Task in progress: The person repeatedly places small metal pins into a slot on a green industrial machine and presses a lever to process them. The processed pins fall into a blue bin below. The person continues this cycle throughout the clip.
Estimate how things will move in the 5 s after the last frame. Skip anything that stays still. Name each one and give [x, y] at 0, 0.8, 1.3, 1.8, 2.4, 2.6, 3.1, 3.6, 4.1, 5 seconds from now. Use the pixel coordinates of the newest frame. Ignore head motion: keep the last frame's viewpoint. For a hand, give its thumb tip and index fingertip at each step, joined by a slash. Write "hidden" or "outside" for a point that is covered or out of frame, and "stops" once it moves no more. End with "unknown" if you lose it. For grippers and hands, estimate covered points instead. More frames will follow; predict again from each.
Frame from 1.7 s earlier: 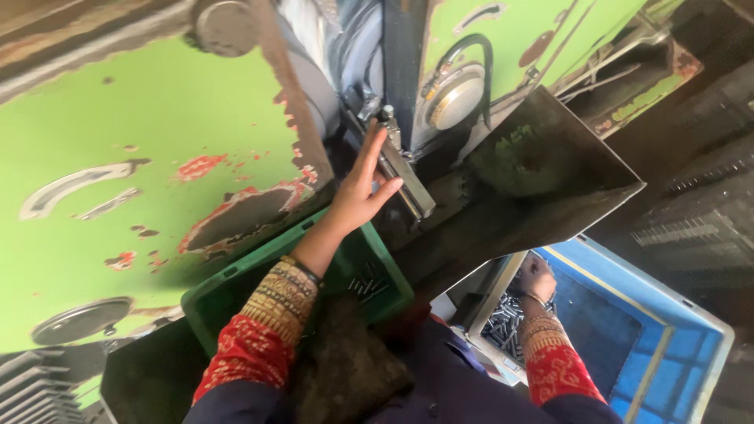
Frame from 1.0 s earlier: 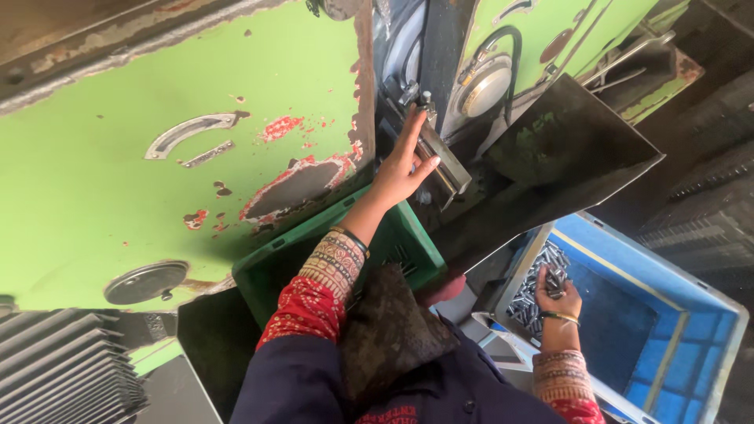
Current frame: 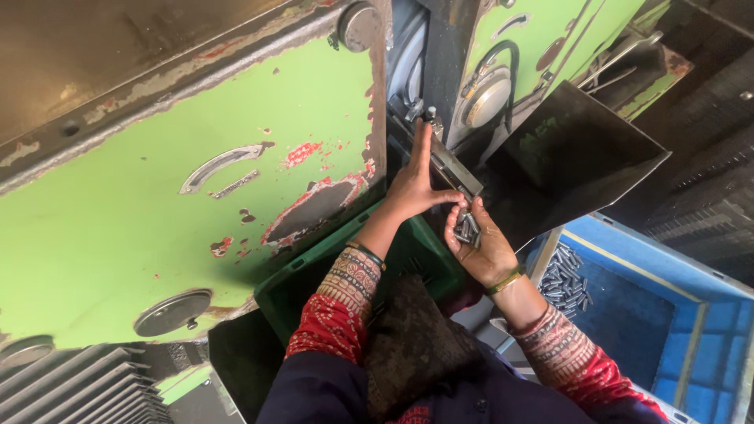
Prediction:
handful of small metal pins: [467, 228] [468, 234] [478, 228] [482, 232] [482, 244] [479, 249] [486, 240] [475, 237] [479, 236] [483, 238]
left hand: [462, 199]/[423, 122] [456, 171]/[429, 121] [469, 199]/[427, 121] [466, 183]/[430, 122] [464, 181]/[431, 124] [461, 174]/[434, 125] [463, 179]/[431, 123] [470, 194]/[431, 122] [463, 175]/[433, 122] [463, 179]/[430, 121]
right hand: [480, 200]/[465, 202] [485, 223]/[456, 214] [484, 206]/[477, 201] [487, 204]/[479, 201] [489, 225]/[471, 215] [483, 232]/[471, 220] [494, 218]/[478, 212] [486, 216]/[476, 217] [484, 224]/[472, 209] [487, 220]/[476, 208]

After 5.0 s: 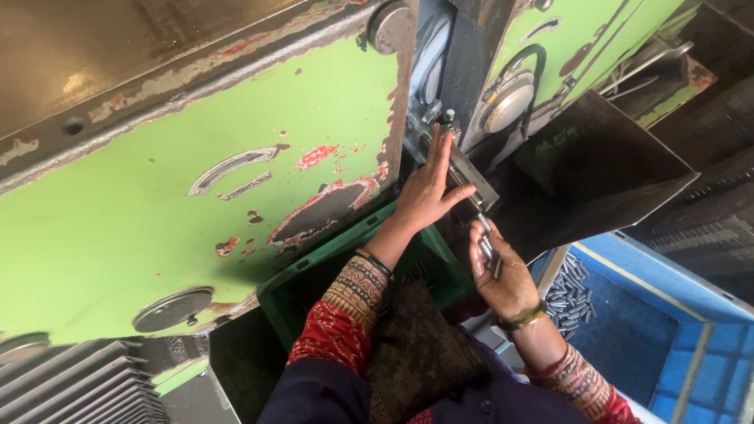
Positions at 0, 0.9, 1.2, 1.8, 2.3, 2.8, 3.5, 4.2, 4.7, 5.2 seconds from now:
handful of small metal pins: [490, 250] [489, 248] [484, 241] [495, 242] [493, 242] [478, 249] [477, 239] [481, 207] hidden hidden
left hand: [474, 189]/[443, 128] [473, 189]/[445, 131] [474, 202]/[442, 132] [474, 189]/[443, 131] [471, 185]/[444, 131] [477, 198]/[447, 132] [477, 204]/[445, 131] [466, 178]/[448, 133] [483, 217]/[453, 130] [473, 207]/[450, 132]
right hand: [495, 232]/[485, 219] [496, 234]/[484, 222] [490, 216]/[486, 216] [502, 227]/[495, 219] [498, 222]/[494, 218] [485, 235]/[476, 231] [492, 222]/[490, 225] [492, 217]/[490, 216] [520, 220]/[514, 228] [559, 291]/[585, 283]

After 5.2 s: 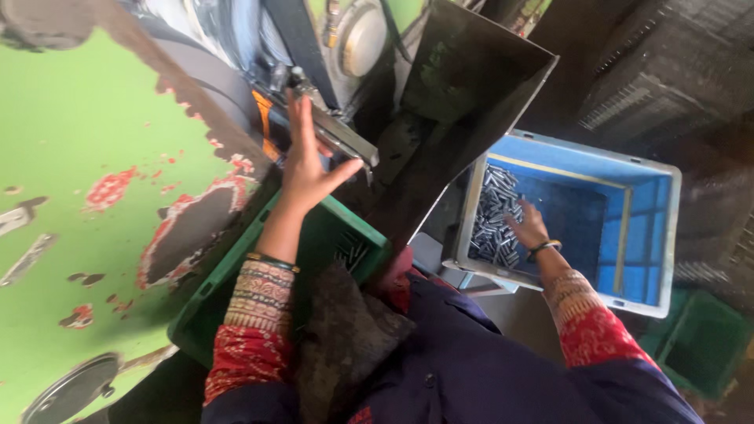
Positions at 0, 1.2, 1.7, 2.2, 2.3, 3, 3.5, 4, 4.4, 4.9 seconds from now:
handful of small metal pins: hidden hidden hidden hidden hidden [510, 224] [497, 239] [369, 204] [384, 220] [369, 208]
left hand: [360, 164]/[300, 93] [332, 148]/[291, 105] [321, 142]/[294, 109] [319, 143]/[293, 111] [318, 143]/[292, 111] [319, 144]/[289, 110] [321, 147]/[285, 110] [354, 179]/[275, 106] [331, 152]/[277, 104] [355, 179]/[279, 102]
right hand: [493, 206]/[517, 189] [478, 261]/[470, 224] [474, 242]/[465, 221] [473, 236]/[470, 218] [473, 226]/[471, 208] [516, 212]/[505, 202] [501, 218]/[492, 217] [368, 169]/[355, 185] [390, 201]/[376, 192] [374, 183]/[365, 182]

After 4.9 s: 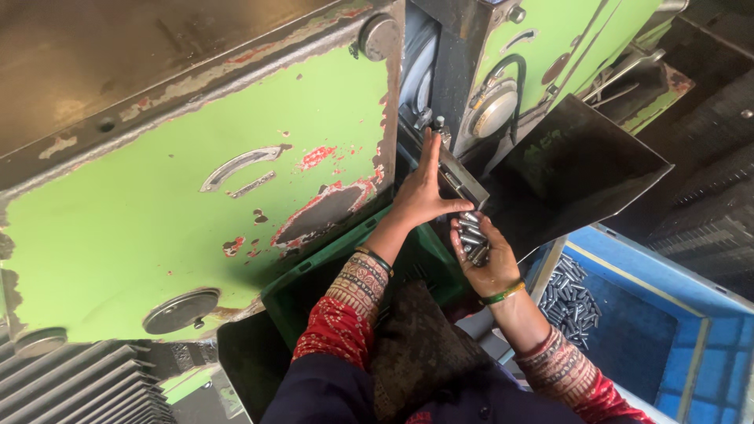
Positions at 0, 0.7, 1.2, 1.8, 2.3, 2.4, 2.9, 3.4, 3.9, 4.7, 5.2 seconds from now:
handful of small metal pins: [472, 238] [478, 236] [476, 255] [479, 249] [478, 255] [473, 257] [477, 237] [478, 250] [485, 247] [481, 248] [477, 244]
left hand: [471, 209]/[431, 131] [471, 212]/[435, 131] [459, 177]/[437, 129] [469, 193]/[435, 128] [471, 195]/[438, 132] [468, 190]/[438, 132] [464, 182]/[439, 132] [472, 197]/[441, 132] [465, 178]/[442, 132] [467, 185]/[442, 133] [473, 197]/[442, 134]
right hand: [485, 218]/[476, 215] [489, 214]/[485, 214] [483, 237]/[476, 235] [487, 226]/[484, 218] [502, 235]/[478, 230] [490, 237]/[467, 228] [491, 213]/[481, 210] [489, 233]/[475, 228] [489, 219]/[476, 212] [496, 226]/[480, 215] [487, 223]/[478, 217]

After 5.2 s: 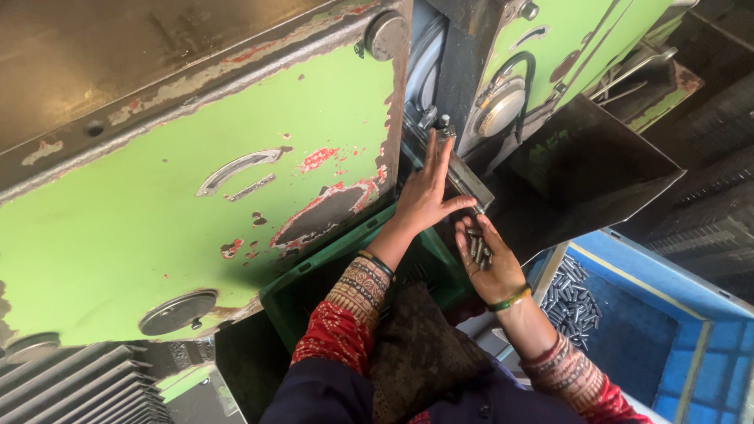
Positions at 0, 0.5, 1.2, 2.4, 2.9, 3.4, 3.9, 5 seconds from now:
left hand: [476, 200]/[446, 135] [466, 182]/[445, 134] [473, 192]/[447, 135] [476, 206]/[448, 135] [468, 185]/[446, 136] [476, 202]/[445, 134] [468, 184]/[447, 135] [473, 199]/[446, 136]

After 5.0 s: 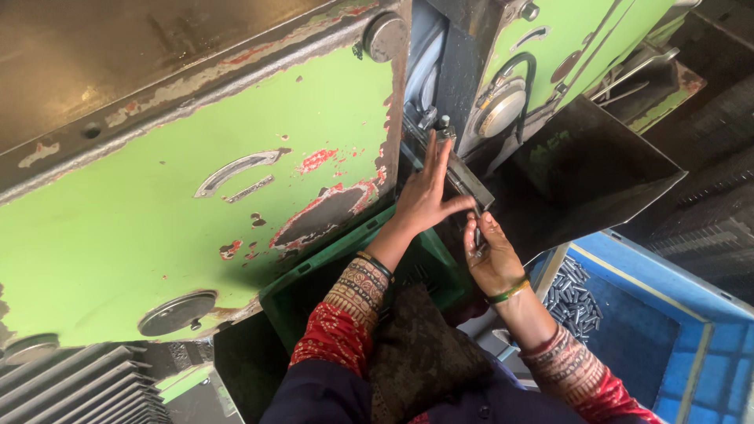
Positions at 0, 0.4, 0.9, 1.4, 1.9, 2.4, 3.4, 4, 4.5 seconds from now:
handful of small metal pins: [478, 239] [472, 252] [484, 246] [480, 261] [481, 244] [486, 244] [479, 211] hidden hidden
right hand: [487, 215]/[483, 214] [474, 247]/[469, 229] [489, 222]/[487, 219] [492, 241]/[466, 235] [492, 215]/[485, 221] [491, 232]/[479, 219] [490, 223]/[486, 215] [508, 222]/[501, 224] [565, 287]/[579, 277]

